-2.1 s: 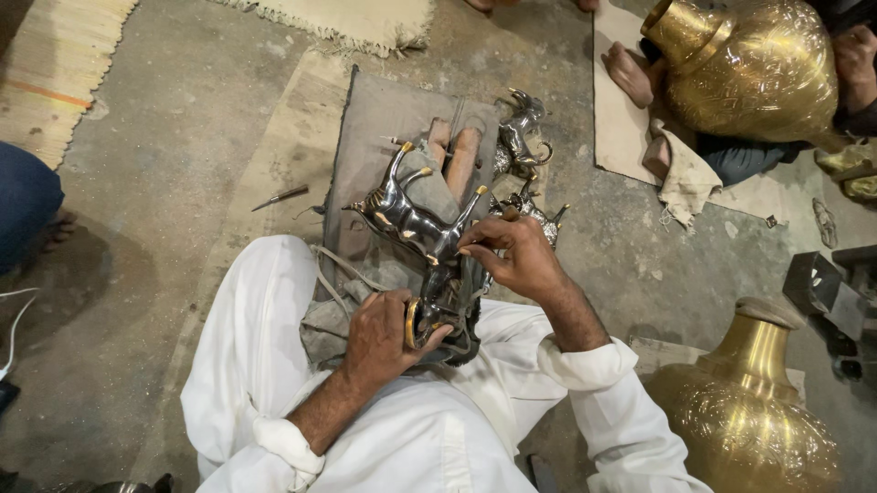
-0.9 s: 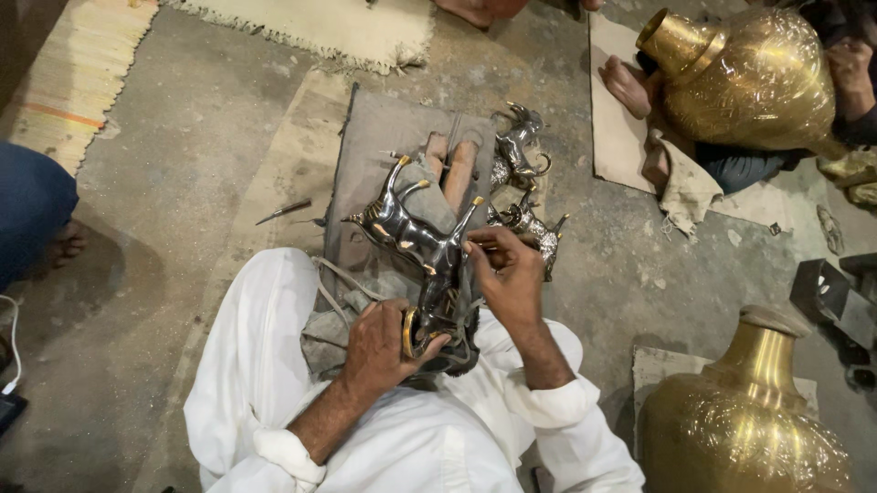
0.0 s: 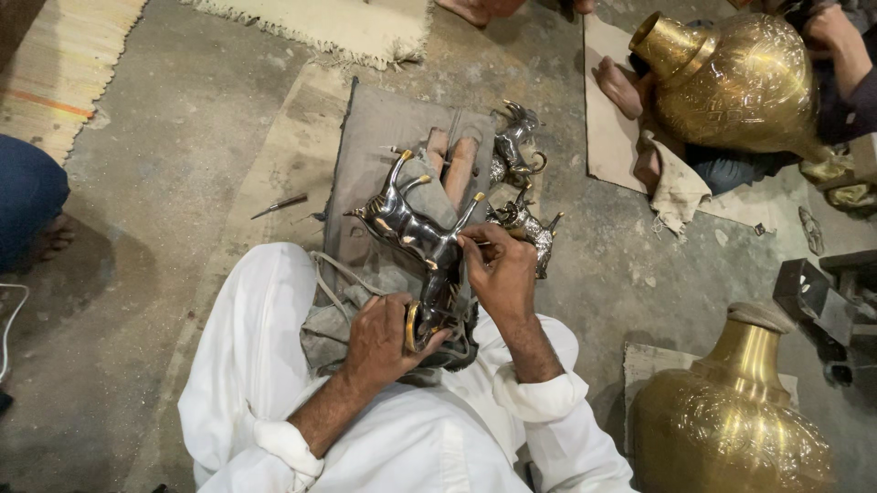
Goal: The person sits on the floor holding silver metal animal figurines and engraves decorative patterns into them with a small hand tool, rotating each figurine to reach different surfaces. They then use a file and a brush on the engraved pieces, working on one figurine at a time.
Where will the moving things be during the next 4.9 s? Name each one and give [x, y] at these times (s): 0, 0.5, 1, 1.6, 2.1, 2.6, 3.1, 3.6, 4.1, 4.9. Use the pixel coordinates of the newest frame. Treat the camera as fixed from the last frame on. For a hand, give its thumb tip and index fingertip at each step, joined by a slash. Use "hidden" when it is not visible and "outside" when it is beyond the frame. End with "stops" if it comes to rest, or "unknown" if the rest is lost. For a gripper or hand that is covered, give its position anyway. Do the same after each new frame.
dark metal goat figurine with gold horns: [421, 238] [419, 237] [418, 238] [417, 239] [417, 243] [405, 270] [395, 283] stops
small thin engraving tool: [473, 242] [471, 249] [470, 253] [474, 247] [482, 253] [472, 270] [461, 292] [466, 286] stops
left hand: [443, 336]/[410, 300] [441, 335]/[409, 298] [442, 337]/[407, 301] [441, 338]/[406, 302] [446, 338]/[411, 303] [464, 388]/[438, 335] [433, 310]/[409, 259] [435, 303]/[404, 260] [433, 304]/[401, 262] [432, 310]/[404, 257]
right hand: [459, 239]/[463, 233] [459, 249]/[462, 241] [458, 254]/[461, 245] [464, 252]/[464, 248] [480, 250]/[478, 245] [468, 267]/[468, 258] [462, 293]/[465, 284] [462, 283]/[464, 276] [457, 288]/[461, 278] [466, 289]/[468, 280]

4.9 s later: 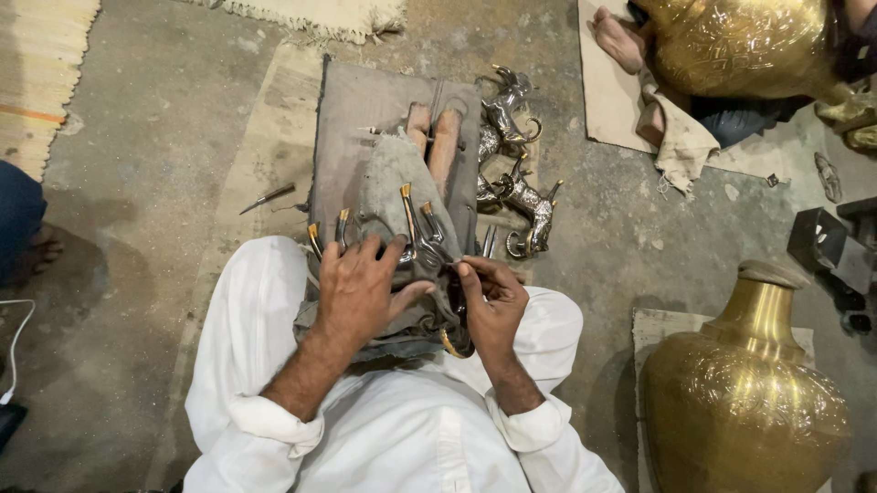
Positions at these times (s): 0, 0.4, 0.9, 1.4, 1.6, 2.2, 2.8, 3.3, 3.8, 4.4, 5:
small thin engraving tool: [463, 266] [469, 270] [464, 256] [463, 257] [460, 258] [450, 264] [451, 267] [453, 258] [458, 244] [453, 255] [445, 268]
right hand: [463, 268]/[465, 259] [466, 273]/[472, 259] [458, 255]/[460, 247] [456, 254]/[459, 247] [453, 258]/[456, 251] [450, 266]/[452, 259] [451, 270]/[449, 261] [452, 259]/[452, 253] [451, 241]/[453, 235] [450, 257]/[449, 250] [453, 271]/[448, 263]

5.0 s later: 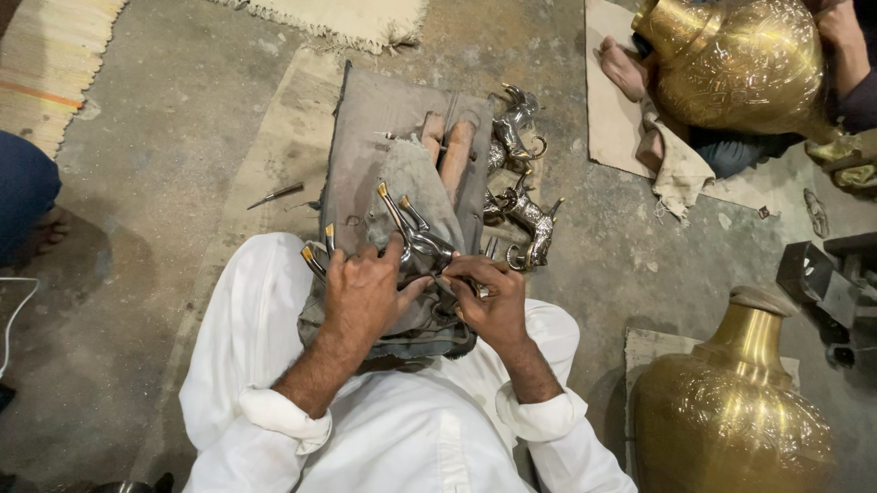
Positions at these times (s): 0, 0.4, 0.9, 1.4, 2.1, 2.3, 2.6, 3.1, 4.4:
dark metal goat figurine with gold horns: [395, 266] [393, 254] [394, 253] [393, 253] [394, 254] [397, 248] [398, 246] [406, 240] [405, 242]
small thin engraving tool: [447, 275] [458, 260] [457, 263] [460, 269] [463, 268] [458, 245] [447, 238] [452, 226] [451, 249]
left hand: [425, 284]/[392, 239] [428, 277]/[398, 228] [427, 278]/[397, 229] [428, 280]/[398, 230] [423, 282]/[394, 229] [420, 278]/[398, 230] [418, 278]/[396, 233] [417, 261]/[399, 224] [418, 267]/[396, 228]
right hand: [454, 278]/[451, 270] [458, 262]/[460, 255] [457, 263]/[454, 252] [462, 269]/[459, 261] [463, 273]/[462, 265] [455, 247]/[457, 237] [446, 243]/[448, 233] [449, 229]/[451, 220] [448, 249]/[446, 241]

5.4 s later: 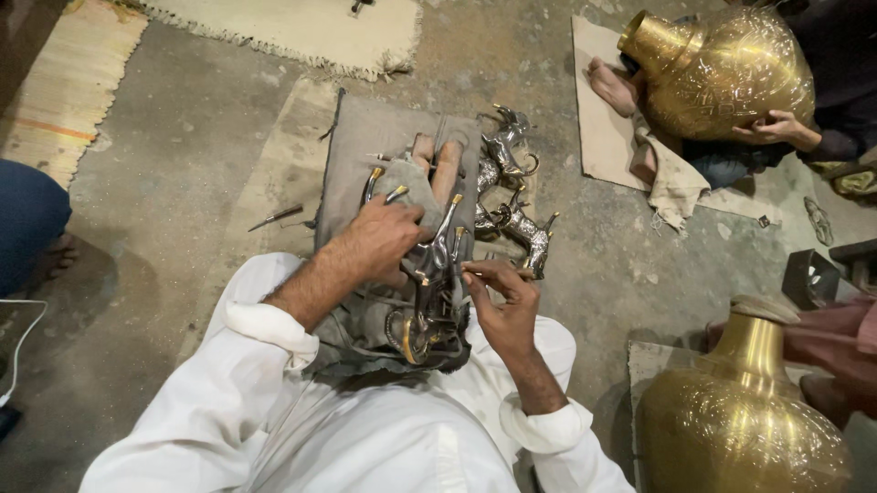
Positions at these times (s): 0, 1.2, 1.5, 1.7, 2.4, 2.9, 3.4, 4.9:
dark metal goat figurine with gold horns: [418, 259] [420, 256] [421, 255] [420, 255] [418, 256] [415, 256] [410, 263] [438, 259]
small thin engraving tool: [469, 271] [451, 259] [452, 259] [453, 260] [457, 262] [462, 254] [457, 307] hidden
left hand: [401, 290]/[425, 239] [409, 278]/[435, 234] [408, 283]/[432, 234] [409, 283]/[434, 233] [407, 284]/[434, 234] [409, 280]/[423, 236] [399, 292]/[407, 221] [430, 379]/[419, 364]
right hand: [466, 276]/[467, 265] [451, 264]/[448, 254] [454, 266]/[449, 257] [454, 268]/[451, 259] [461, 271]/[452, 263] [457, 259]/[455, 250] [425, 354]/[447, 307] [484, 238]/[470, 248]

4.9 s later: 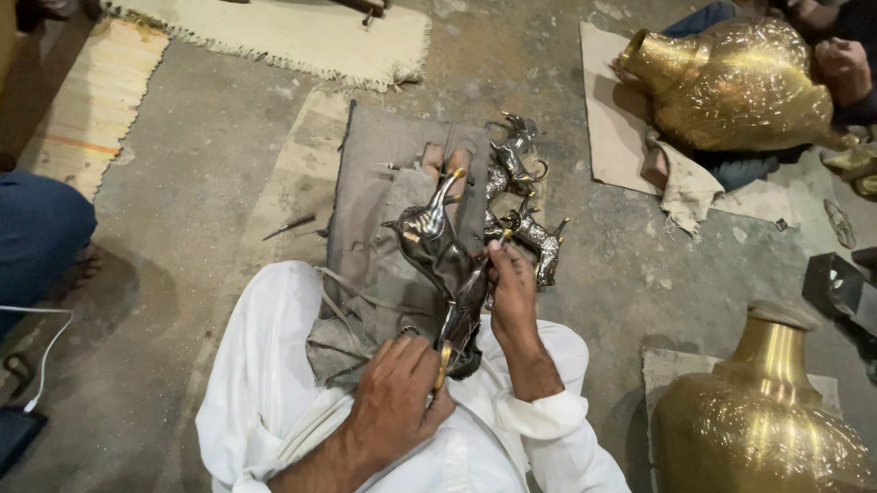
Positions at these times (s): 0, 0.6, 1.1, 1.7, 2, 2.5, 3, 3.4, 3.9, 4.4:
dark metal goat figurine with gold horns: [448, 266] [421, 277] [390, 287] [387, 285] [385, 284] [391, 279] [390, 278] [391, 275] stops
two-pronged metal divider tool: [495, 278] [495, 278] [495, 278] [495, 278] [495, 278] [489, 279] [516, 284] [720, 356] [460, 256] [454, 260]
left hand: [441, 386]/[431, 371] [381, 325]/[381, 320] [339, 327]/[334, 321] [349, 327]/[332, 330] [355, 330]/[333, 336] [367, 330]/[340, 344] [370, 329]/[335, 343] [370, 324]/[333, 335] [378, 323]/[345, 332] [382, 324]/[347, 335]
right hand: [494, 245]/[480, 255] [471, 302]/[458, 304] [483, 305]/[483, 287] [465, 268]/[475, 222] [503, 255]/[504, 245] [483, 299]/[498, 280] [522, 278]/[509, 286] [674, 359]/[658, 354] [456, 271]/[454, 242] [453, 277]/[452, 250]

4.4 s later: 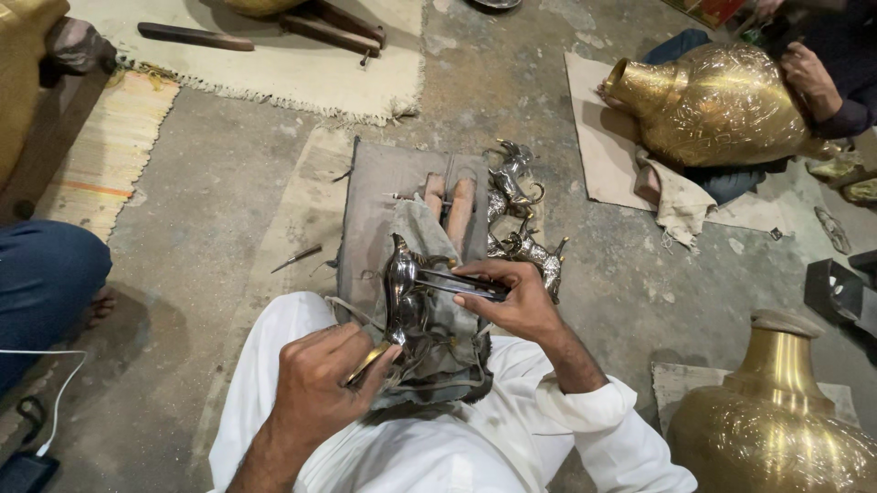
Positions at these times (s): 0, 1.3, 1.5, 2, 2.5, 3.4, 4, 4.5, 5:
two-pronged metal divider tool: [462, 285] [457, 262] [448, 260] [436, 264] [448, 266] [451, 265] [459, 264] [462, 310] [452, 308]
right hand: [459, 301]/[457, 274] [452, 269]/[452, 259] [445, 261]/[442, 252] [437, 261]/[435, 258] [446, 277]/[442, 265] [468, 278]/[459, 270] [468, 275]/[466, 266] [461, 324]/[457, 295] [458, 316]/[449, 299]

